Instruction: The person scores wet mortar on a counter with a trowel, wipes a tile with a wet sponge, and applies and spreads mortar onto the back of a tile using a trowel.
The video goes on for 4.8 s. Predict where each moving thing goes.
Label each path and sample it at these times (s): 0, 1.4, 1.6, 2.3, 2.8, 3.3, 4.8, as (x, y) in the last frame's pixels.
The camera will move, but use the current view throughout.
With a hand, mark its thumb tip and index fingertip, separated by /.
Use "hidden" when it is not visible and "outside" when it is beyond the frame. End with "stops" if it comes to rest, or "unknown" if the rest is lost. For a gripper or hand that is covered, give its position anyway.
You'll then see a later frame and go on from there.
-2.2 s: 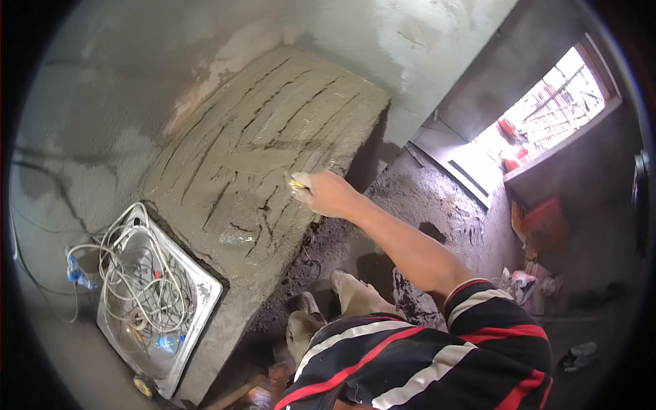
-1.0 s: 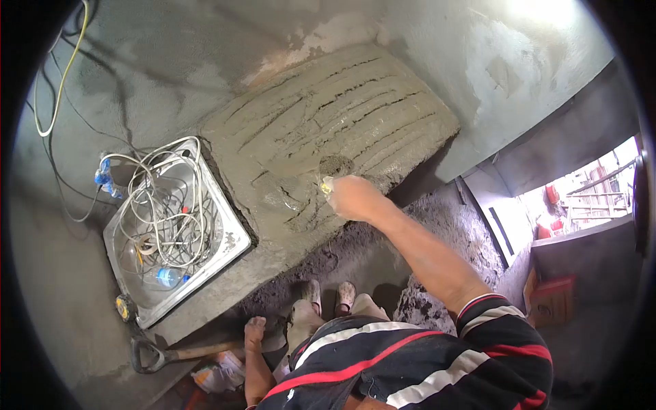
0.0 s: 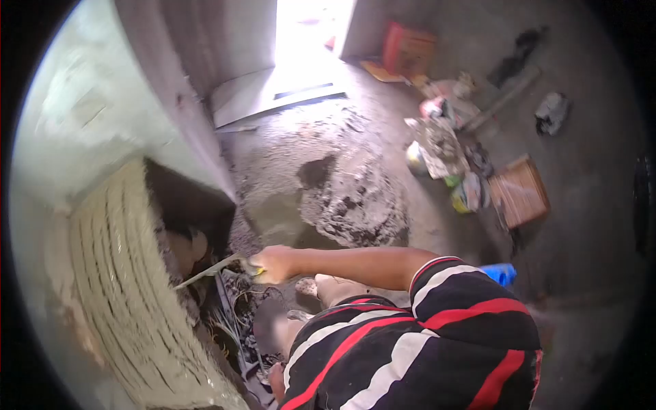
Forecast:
pointed trowel with yellow handle: (220, 268) (428, 326) (434, 328) (468, 303) (510, 299) (533, 270) (531, 196)
left hand: (277, 361)/(279, 361) (322, 261)/(318, 261) (335, 252)/(330, 253) (326, 251)/(318, 253) (443, 232)/(435, 232) (485, 198)/(480, 201) (482, 190)/(478, 188)
right hand: (257, 282)/(263, 270) (419, 343)/(422, 344) (419, 344)/(418, 346) (453, 318)/(452, 324) (501, 309)/(500, 314) (525, 277)/(525, 281) (536, 202)/(537, 203)

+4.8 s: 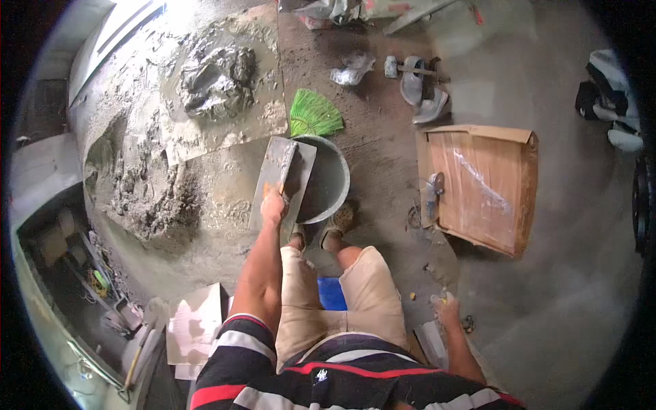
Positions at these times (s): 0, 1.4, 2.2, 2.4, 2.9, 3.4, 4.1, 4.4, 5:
pointed trowel with yellow handle: (442, 266) (464, 169) (457, 173) (455, 172) (451, 173) (445, 166) (444, 169) (443, 170) (436, 182)
rectangular plastering float: (283, 184) (347, 118) stops
blue sponge: hidden hidden hidden hidden hidden hidden (333, 181) (338, 171) (330, 202)
left hand: (281, 197)/(278, 188) (314, 183)/(313, 185) (322, 192)/(321, 194) (320, 188)/(319, 191) (313, 195)/(311, 197) (328, 172)/(324, 176) (325, 174)/(325, 178) (334, 176)/(331, 180) (318, 181)/(322, 179)
right hand: (435, 297)/(438, 301) (467, 199)/(471, 194) (462, 201)/(467, 198) (462, 200)/(467, 192) (454, 199)/(461, 198) (450, 192)/(458, 191) (453, 200)/(456, 194) (457, 195)/(459, 192) (447, 218)/(450, 212)

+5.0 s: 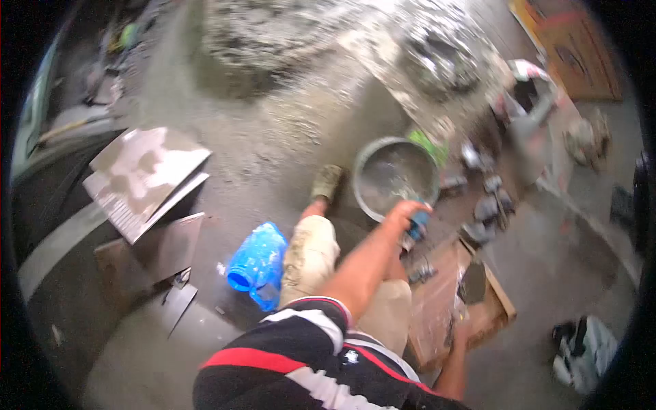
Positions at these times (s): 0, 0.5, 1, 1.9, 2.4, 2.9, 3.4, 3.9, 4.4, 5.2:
pointed trowel with yellow handle: (472, 285) (481, 277) (437, 266) (352, 181) (280, 159) (320, 174) (308, 172) (293, 163) (292, 165) (277, 155)
blue sponge: (415, 225) (438, 251) (178, 196) (151, 178) (115, 176) (176, 171) (161, 170) (177, 146) (160, 167) (120, 153)
left hand: (428, 206)/(428, 206) (445, 259)/(449, 250) (176, 192)/(183, 183) (148, 176)/(152, 168) (114, 173)/(116, 173) (173, 170)/(176, 163) (160, 172)/(161, 172) (177, 150)/(178, 144) (158, 170)/(160, 168) (119, 155)/(119, 154)
right hand: (455, 310)/(458, 309) (464, 306)/(465, 306) (429, 301)/(432, 306) (354, 238)/(373, 242) (284, 215)/(293, 217) (326, 229)/(332, 238) (313, 224)/(317, 229) (297, 217)/(304, 218) (300, 220)/(301, 221) (284, 210)/(285, 212)

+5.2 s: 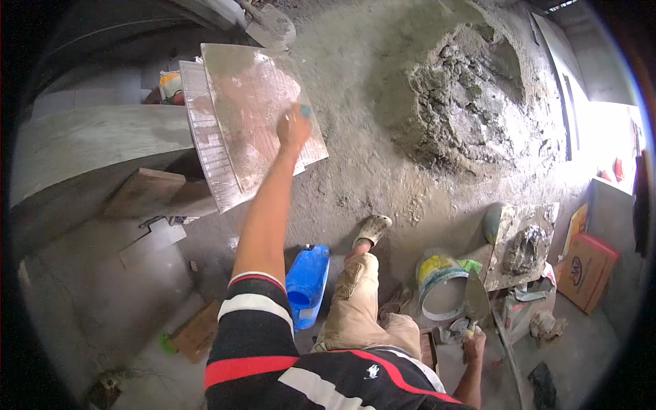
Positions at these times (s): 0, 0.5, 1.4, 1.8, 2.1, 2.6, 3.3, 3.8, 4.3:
pointed trowel with yellow handle: (477, 300) (477, 294) (476, 307) (485, 332) (467, 350) (439, 377) (483, 348) (483, 352) (492, 343)
blue sponge: (304, 113) (255, 168) (303, 101) (410, 251) (449, 311) (459, 325) (451, 337) (443, 314) (461, 339)
left hand: (304, 115)/(299, 111) (261, 168)/(256, 163) (302, 102)/(297, 100) (420, 249)/(418, 242) (459, 310)/(457, 304) (464, 327)/(462, 322) (460, 331)/(460, 326) (452, 307)/(449, 304) (469, 342)/(466, 329)
right hand: (467, 331)/(467, 332) (469, 325)/(469, 327) (464, 334)/(465, 335) (466, 351)/(465, 356) (449, 366)/(447, 369) (422, 385)/(422, 385) (464, 368)/(462, 365) (464, 362)/(460, 363) (477, 361)/(470, 363)

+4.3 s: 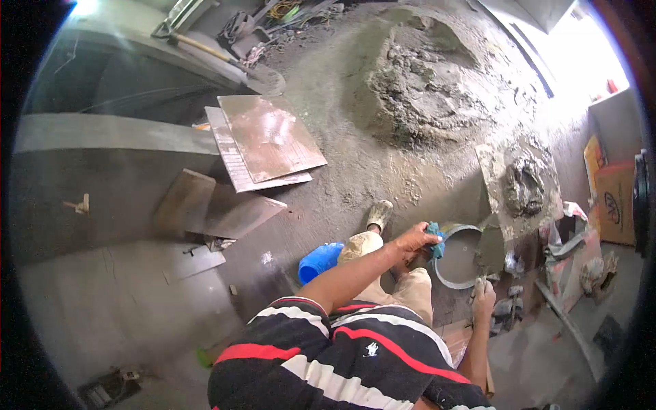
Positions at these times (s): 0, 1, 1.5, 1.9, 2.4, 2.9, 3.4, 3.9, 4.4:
pointed trowel with yellow handle: (491, 252) (475, 187) (377, 90) (279, 39) (225, 53) (202, 71) (205, 88) (206, 87) (221, 80)
blue sponge: (435, 241) (307, 186) (252, 168) (261, 171) (257, 164) (259, 163) (253, 157) (250, 157) (270, 159)
large square tile: (271, 136) (271, 136) (271, 136) (271, 136) (265, 133) (254, 125) (255, 128) (253, 129) (263, 117)
left hand: (442, 239)/(439, 232) (305, 176)/(303, 169) (240, 155)/(249, 158) (250, 164)/(256, 165) (245, 166)/(252, 164) (246, 169)/(251, 167) (242, 165)/(248, 162) (239, 166)/(246, 162) (258, 167)/(263, 168)
right hand: (480, 279)/(476, 287) (469, 231)/(471, 232) (370, 121)/(378, 125) (271, 61)/(276, 64) (226, 64)/(231, 66) (205, 79)/(211, 80) (210, 94)/(215, 94) (214, 93)/(216, 95) (223, 81)/(227, 81)

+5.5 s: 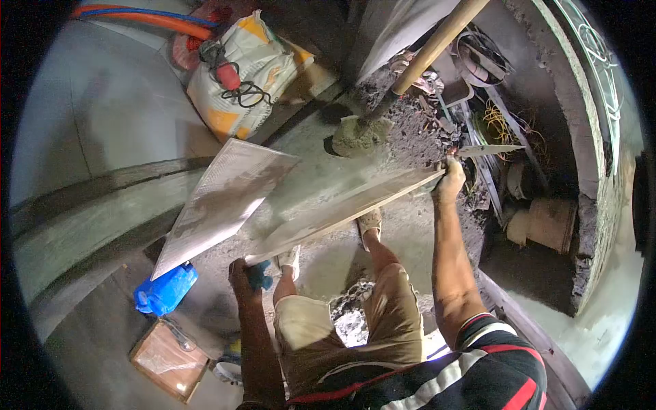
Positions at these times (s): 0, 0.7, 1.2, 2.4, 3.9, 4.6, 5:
pointed trowel with yellow handle: (479, 151) (498, 95) (477, 65) (490, 132) (466, 175) (450, 155) (431, 173)
blue sponge: (259, 275) (304, 205) (286, 179) (290, 236) (245, 176) (250, 288) (216, 244)
large square tile: (343, 211) (374, 159) (361, 143) (357, 135) stops
left hand: (239, 261)/(245, 262) (291, 188)/(294, 189) (262, 157)/(273, 160) (278, 226)/(281, 222) (218, 165)/(224, 162) (240, 280)/(238, 276) (199, 236)/(205, 237)
right hand: (451, 158)/(444, 160) (467, 107)/(466, 99) (448, 74)/(451, 78) (467, 139)/(462, 144) (462, 207)/(467, 213) (462, 189)/(467, 189) (453, 203)/(452, 199)

